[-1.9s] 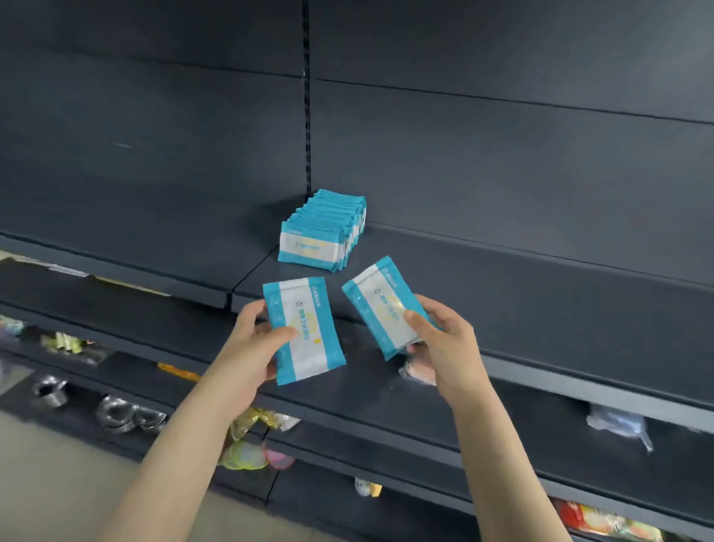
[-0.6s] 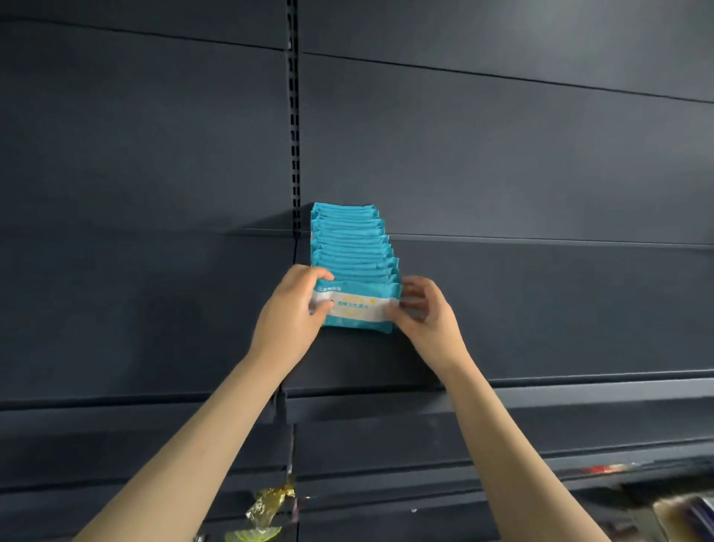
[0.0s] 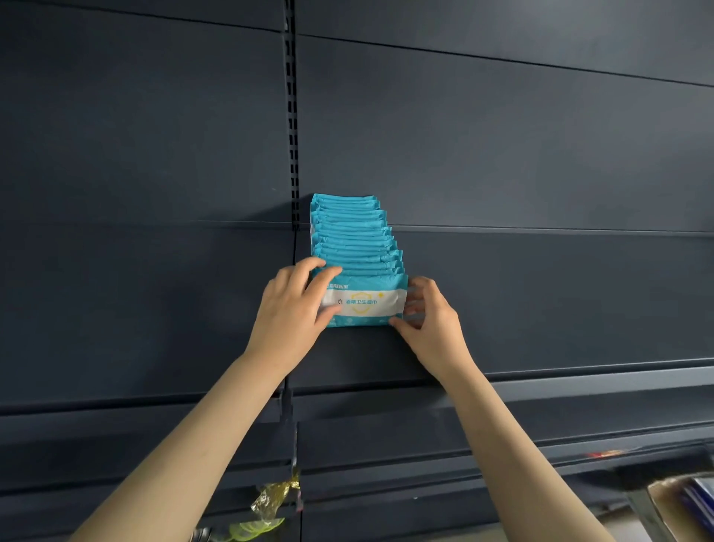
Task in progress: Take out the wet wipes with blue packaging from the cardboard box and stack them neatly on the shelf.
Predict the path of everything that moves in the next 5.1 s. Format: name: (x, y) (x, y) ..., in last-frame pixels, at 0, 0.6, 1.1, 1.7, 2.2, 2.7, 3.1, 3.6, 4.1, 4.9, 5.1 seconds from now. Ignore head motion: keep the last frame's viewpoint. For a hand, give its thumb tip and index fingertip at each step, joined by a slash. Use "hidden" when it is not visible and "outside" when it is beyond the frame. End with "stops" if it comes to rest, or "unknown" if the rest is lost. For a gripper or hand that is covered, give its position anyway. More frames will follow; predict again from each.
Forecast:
blue wet wipes pack: hidden hidden outside outside outside outside outside outside outside (701, 525) (603, 475)
blue wet wipes pack: hidden hidden outside outside outside outside outside outside outside outside (680, 390)
left hand: (333, 311)/(329, 271) (478, 315)/(479, 263) outside outside outside outside outside outside outside (635, 527)/(623, 498) (553, 486)/(527, 424)
right hand: (392, 320)/(405, 285) (597, 333)/(620, 294) outside outside outside outside outside outside outside outside (695, 392)/(667, 372)

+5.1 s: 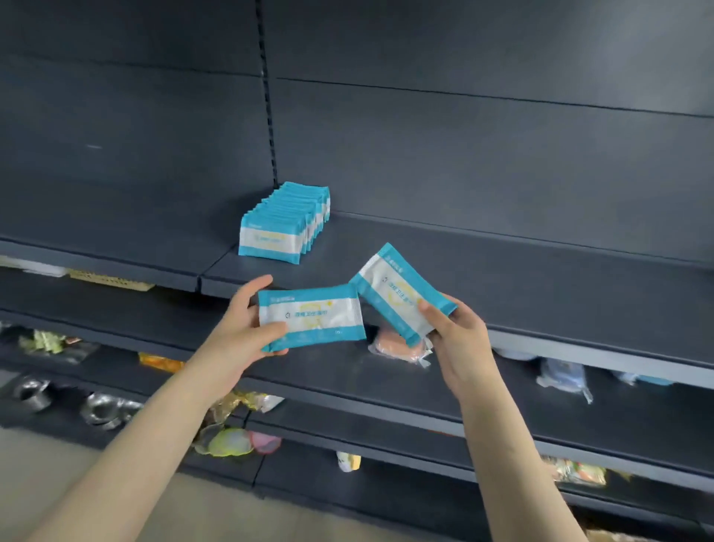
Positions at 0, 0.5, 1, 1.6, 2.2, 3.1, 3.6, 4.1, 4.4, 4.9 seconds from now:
blue wet wipes pack: (311, 317) (254, 238) hidden hidden hidden hidden hidden hidden hidden hidden
blue wet wipes pack: (402, 294) (314, 244) (258, 240) (264, 245) stops
left hand: (288, 323)/(275, 278) (248, 236)/(246, 222) (243, 232)/(245, 216) (244, 250)/(248, 221) (267, 236)/(271, 201) outside outside outside outside outside
right hand: (421, 302)/(422, 295) (333, 249)/(336, 241) (279, 243)/(281, 228) (286, 264)/(297, 230) (323, 249)/(341, 227) outside unknown

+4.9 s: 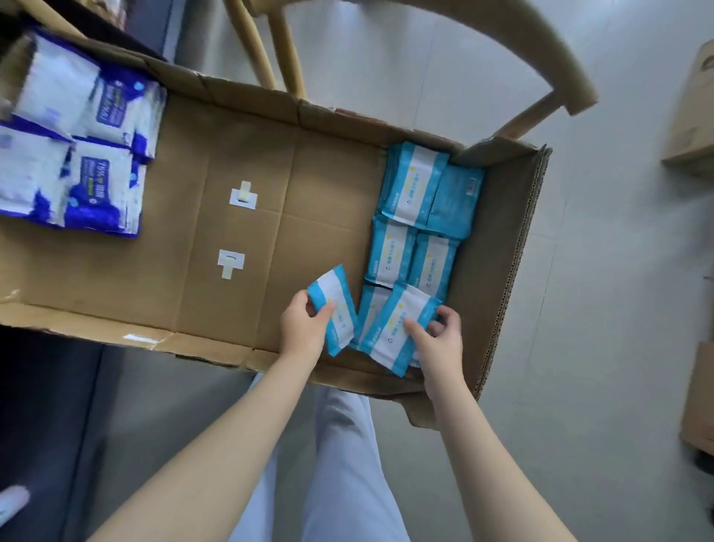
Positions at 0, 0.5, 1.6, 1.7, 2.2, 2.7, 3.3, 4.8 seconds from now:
blue wet wipes pack: (334, 310) outside hidden hidden hidden hidden hidden hidden
blue wet wipes pack: (399, 326) outside hidden hidden hidden hidden hidden hidden
left hand: (332, 300)/(322, 299) outside unknown
right hand: (407, 318)/(428, 308) outside unknown

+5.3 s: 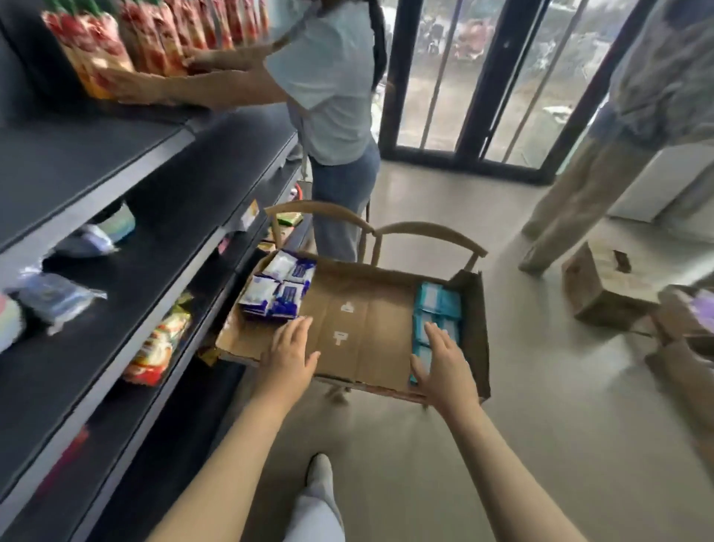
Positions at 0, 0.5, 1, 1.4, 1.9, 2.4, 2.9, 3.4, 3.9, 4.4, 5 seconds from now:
blue wet wipes pack: hidden (424, 368) (424, 368) (424, 368) (402, 350) (401, 270) (336, 284) outside outside outside outside
blue wet wipes pack: hidden (448, 375) (448, 375) (446, 373) (447, 356) (457, 265) (397, 223) (137, 356) outside outside outside
left hand: (316, 349)/(306, 314) (396, 320)/(392, 301) (419, 361)/(406, 356) (414, 368)/(411, 366) (395, 346)/(396, 345) (400, 273)/(392, 270) (318, 284)/(321, 282) outside unknown
right hand: (412, 356)/(427, 322) (472, 339)/(487, 331) (450, 362)/(460, 363) (441, 371)/(458, 367) (444, 351)/(450, 347) (458, 270)/(460, 267) (416, 223)/(409, 219) (169, 359)/(154, 354) outside outside outside

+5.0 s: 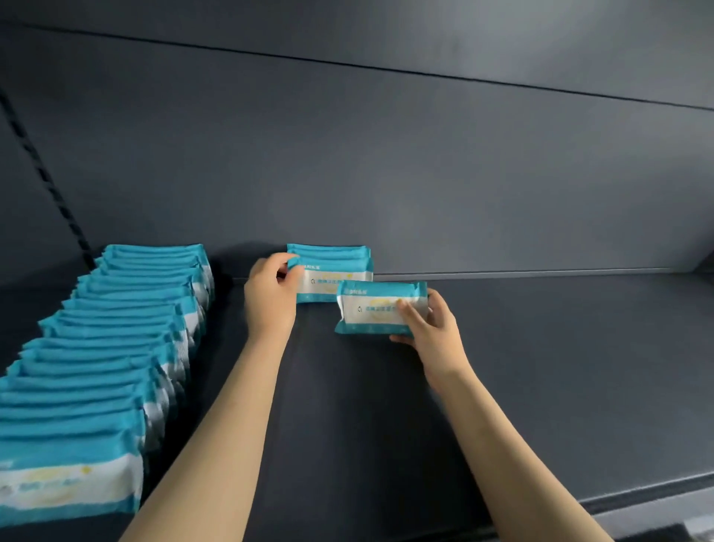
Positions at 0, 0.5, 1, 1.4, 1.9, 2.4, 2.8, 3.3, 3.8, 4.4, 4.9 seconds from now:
blue wet wipes pack: (382, 307) (335, 284) (333, 287) (334, 288) (339, 277) (339, 277) hidden hidden hidden hidden hidden
left hand: (294, 269)/(295, 259) (308, 269)/(295, 254) (304, 275)/(297, 253) (301, 273)/(297, 252) (365, 286)/(360, 253) outside outside outside outside outside outside
right hand: (400, 299)/(410, 292) (348, 276)/(363, 260) (348, 286)/(372, 270) (358, 298)/(375, 274) (466, 315)/(479, 284) outside unknown

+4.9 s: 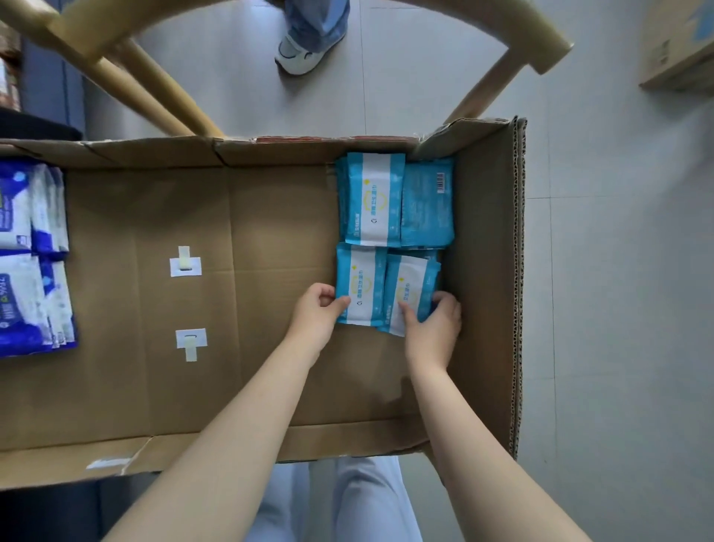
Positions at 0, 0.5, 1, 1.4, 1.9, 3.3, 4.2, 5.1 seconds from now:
blue wet wipes pack: (360, 286) (260, 364) hidden hidden hidden hidden hidden hidden
blue wet wipes pack: (408, 293) (451, 346) hidden hidden hidden hidden hidden hidden
left hand: (347, 295)/(342, 295) (222, 346)/(233, 333) unknown
right hand: (407, 301)/(426, 297) (440, 378)/(462, 322) unknown

